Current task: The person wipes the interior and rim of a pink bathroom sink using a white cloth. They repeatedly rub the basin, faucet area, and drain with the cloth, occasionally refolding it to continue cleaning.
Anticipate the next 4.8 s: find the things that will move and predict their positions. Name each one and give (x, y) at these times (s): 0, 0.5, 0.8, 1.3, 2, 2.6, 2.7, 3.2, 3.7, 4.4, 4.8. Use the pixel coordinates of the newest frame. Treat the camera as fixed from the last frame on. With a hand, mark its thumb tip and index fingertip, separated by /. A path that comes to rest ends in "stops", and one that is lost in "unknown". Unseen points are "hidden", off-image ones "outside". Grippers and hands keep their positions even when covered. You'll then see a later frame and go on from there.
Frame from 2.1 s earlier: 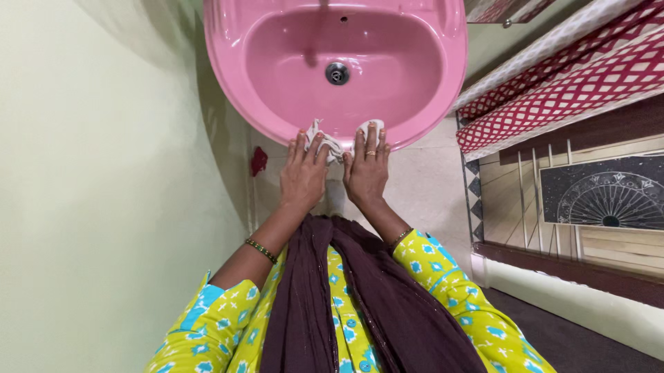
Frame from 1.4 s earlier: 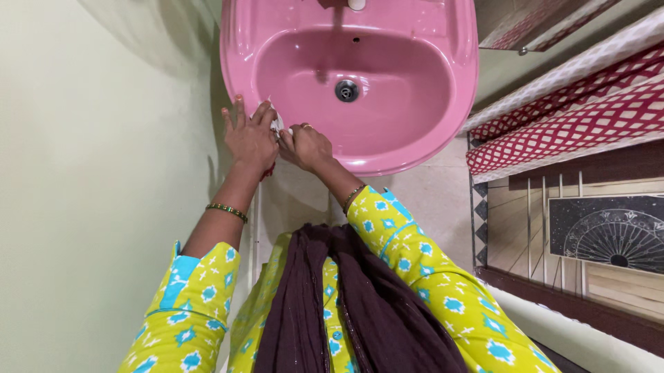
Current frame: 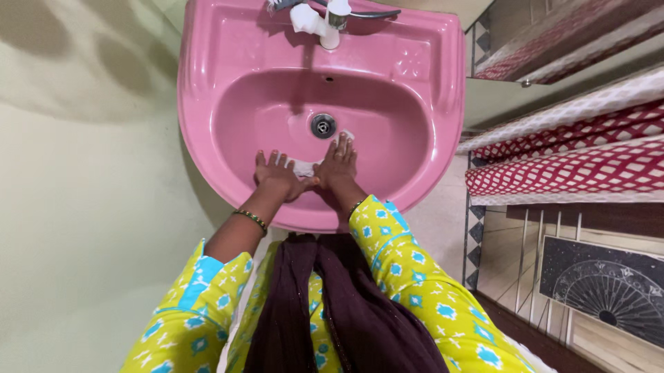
white cloth: (306, 168) (273, 160) (332, 160) (321, 143) (256, 172) (192, 47) (193, 50) (191, 102) (207, 137) (248, 59) (309, 67)
left hand: (316, 180)/(291, 159) (285, 177)/(265, 150) (336, 183)/(317, 154) (309, 173)/(295, 140) (235, 160)/(235, 156) (192, 74)/(176, 42) (193, 81)/(179, 51) (191, 126)/(167, 92) (198, 156)/(191, 134) (252, 115)/(239, 62) (288, 109)/(296, 54)
right hand: (315, 165)/(336, 139) (289, 177)/(284, 153) (349, 160)/(350, 140) (332, 143)/(350, 118) (258, 172)/(248, 159) (196, 49)/(192, 7) (200, 58)/(195, 19) (208, 118)/(195, 87) (230, 138)/(214, 131) (257, 78)/(265, 39) (316, 92)/(327, 60)

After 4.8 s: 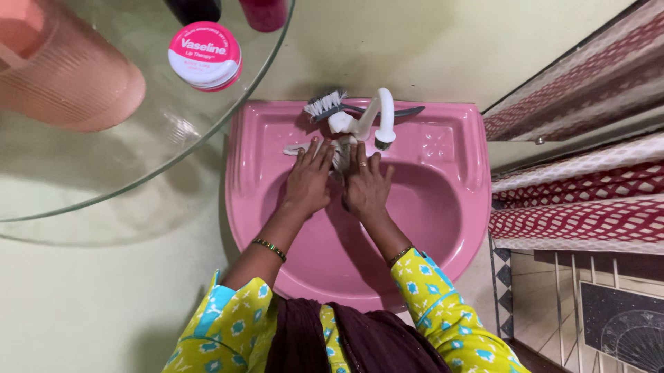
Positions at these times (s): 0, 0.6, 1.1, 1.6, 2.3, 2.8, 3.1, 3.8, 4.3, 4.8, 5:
white cloth: (340, 153) (353, 150) (412, 146) (419, 165) (439, 133) (451, 138) (459, 157) (460, 238) (464, 201) (459, 227) (451, 246)
left hand: (323, 192)/(329, 145) (343, 189)/(353, 144) (388, 187)/(406, 146) (392, 171)/(409, 159) (419, 187)/(427, 151) (443, 183)/(439, 145) (446, 205)/(447, 164) (437, 283)/(450, 241) (461, 250)/(463, 212) (444, 266)/(454, 236) (434, 284)/(445, 257)
right hand: (347, 174)/(356, 146) (369, 145)/(373, 125) (430, 147)/(436, 128) (430, 177)/(438, 168) (452, 133)/(462, 122) (456, 138)/(464, 127) (465, 160)/(472, 150) (465, 247)/(476, 231) (471, 204)/(476, 188) (467, 231)/(475, 213) (459, 248)/(471, 231)

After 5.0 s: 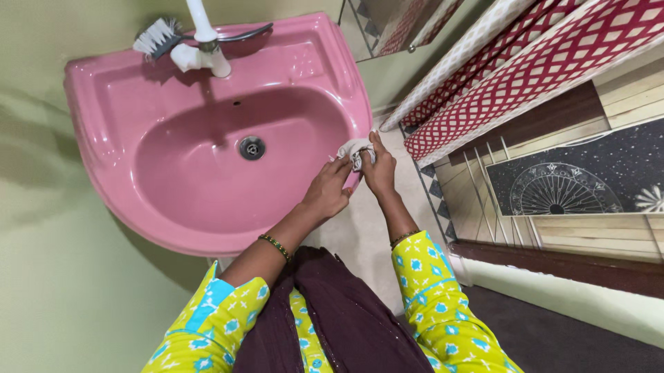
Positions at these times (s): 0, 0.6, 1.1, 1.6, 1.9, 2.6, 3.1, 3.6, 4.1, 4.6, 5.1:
white cloth: (356, 151) (320, 191) (293, 206) (321, 196) (339, 173) (346, 116) (352, 140) (335, 184) (272, 219) (206, 221) (237, 228)
left hand: (348, 190)/(350, 162) (300, 223)/(310, 201) (287, 240)/(288, 213) (316, 235)/(316, 198) (333, 215)/(335, 175) (355, 165)/(340, 122) (341, 160)/(333, 132) (321, 189)/(322, 179) (247, 235)/(259, 211) (193, 234)/(199, 214) (226, 243)/(229, 223)
right hand: (366, 152)/(373, 133) (329, 199)/(345, 180) (299, 223)/(322, 202) (332, 201)/(350, 184) (354, 170)/(367, 152) (359, 105)/(359, 79) (359, 138)/(370, 116) (345, 185)/(351, 161) (288, 230)/(281, 207) (220, 237)/(212, 217) (256, 239)/(243, 220)

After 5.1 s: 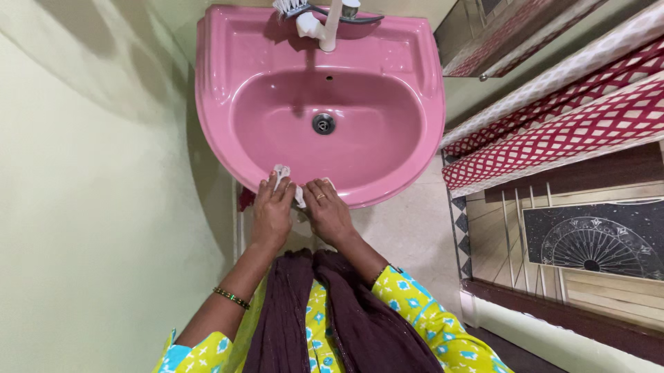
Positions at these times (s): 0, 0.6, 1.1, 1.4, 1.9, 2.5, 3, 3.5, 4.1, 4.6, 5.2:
white cloth: (297, 192) (374, 173) (317, 186) (250, 174) (234, 177) (219, 149) (229, 143) (201, 51) (244, 59) (344, 67) (350, 63)
left hand: (283, 202)/(292, 184) (373, 202)/(359, 178) (297, 194)/(304, 185) (228, 183)/(229, 171) (249, 182)/(221, 175) (225, 152)/(201, 136) (209, 121)/(196, 111) (196, 65)/(185, 43) (240, 96)/(241, 65) (331, 104)/(329, 66) (340, 112)/(349, 72)
right hand: (310, 207)/(305, 186) (380, 163)/(385, 161) (328, 184)/(333, 182) (260, 172)/(260, 175) (263, 209)/(251, 179) (239, 174)/(224, 149) (232, 140)/(223, 125) (218, 65)/(201, 21) (267, 91)/(245, 60) (363, 88)/(358, 61) (359, 74)/(355, 46)

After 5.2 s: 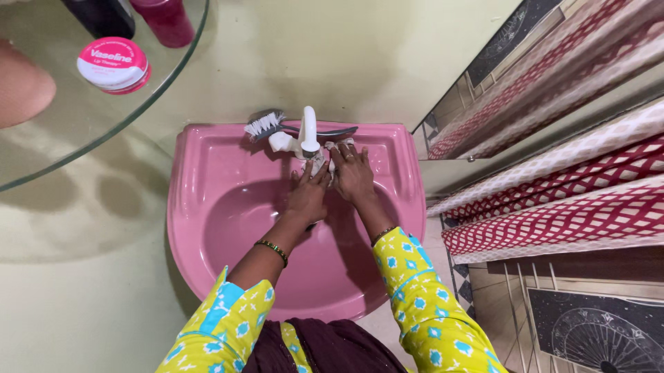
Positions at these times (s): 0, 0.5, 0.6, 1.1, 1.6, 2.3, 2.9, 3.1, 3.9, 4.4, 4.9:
white cloth: (328, 163) (365, 177) (369, 186) (398, 252) (374, 225) (241, 277) (341, 239) (332, 228) (231, 256) (288, 225) (337, 213)
left hand: (320, 209)/(327, 170) (354, 216)/(359, 189) (363, 222)/(368, 196) (383, 278)/(392, 251) (376, 269)/(379, 255) (228, 259)/(225, 261) (334, 272)/(330, 257) (316, 272)/(317, 267) (228, 286)/(229, 279) (269, 249)/(270, 243) (321, 242)/(320, 233)
right hand: (337, 171)/(332, 146) (372, 185)/(378, 170) (374, 198)/(381, 181) (409, 266)/(420, 243) (383, 235)/(375, 216) (240, 299)/(241, 284) (353, 228)/(354, 214) (337, 228)/(346, 210) (234, 255)/(221, 238) (301, 212)/(292, 197) (354, 208)/(349, 201)

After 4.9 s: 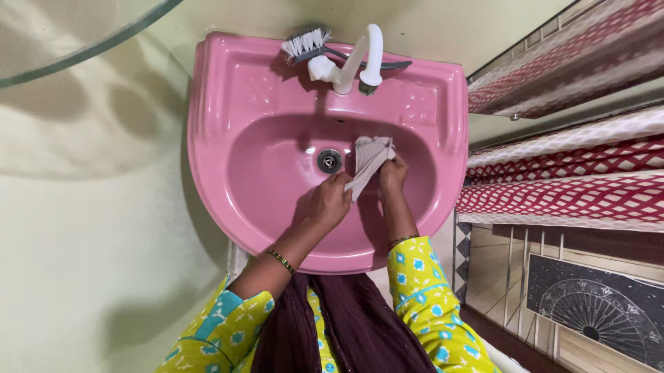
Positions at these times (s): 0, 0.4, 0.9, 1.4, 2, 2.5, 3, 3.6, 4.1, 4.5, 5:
white cloth: (369, 160) (308, 151) (282, 161) (233, 154) (336, 230) (369, 207) (271, 172) (352, 212) (332, 187) (393, 145) (286, 147)
left hand: (352, 188)/(352, 179) (294, 177)/(288, 168) (268, 196)/(265, 185) (218, 181)/(216, 168) (308, 232)/(318, 229) (336, 240)/(344, 238) (279, 221)/(279, 217) (323, 231)/(325, 227) (305, 198)/(307, 193) (368, 168)/(371, 156) (267, 181)/(266, 168)
right hand: (385, 157)/(380, 150) (325, 133)/(320, 128) (299, 157)/(290, 150) (250, 141)/(253, 140) (356, 242)/(355, 222) (372, 204)/(380, 184) (278, 185)/(265, 167) (361, 222)/(372, 207) (347, 187)/(342, 184) (414, 140)/(403, 131) (304, 128)/(289, 129)

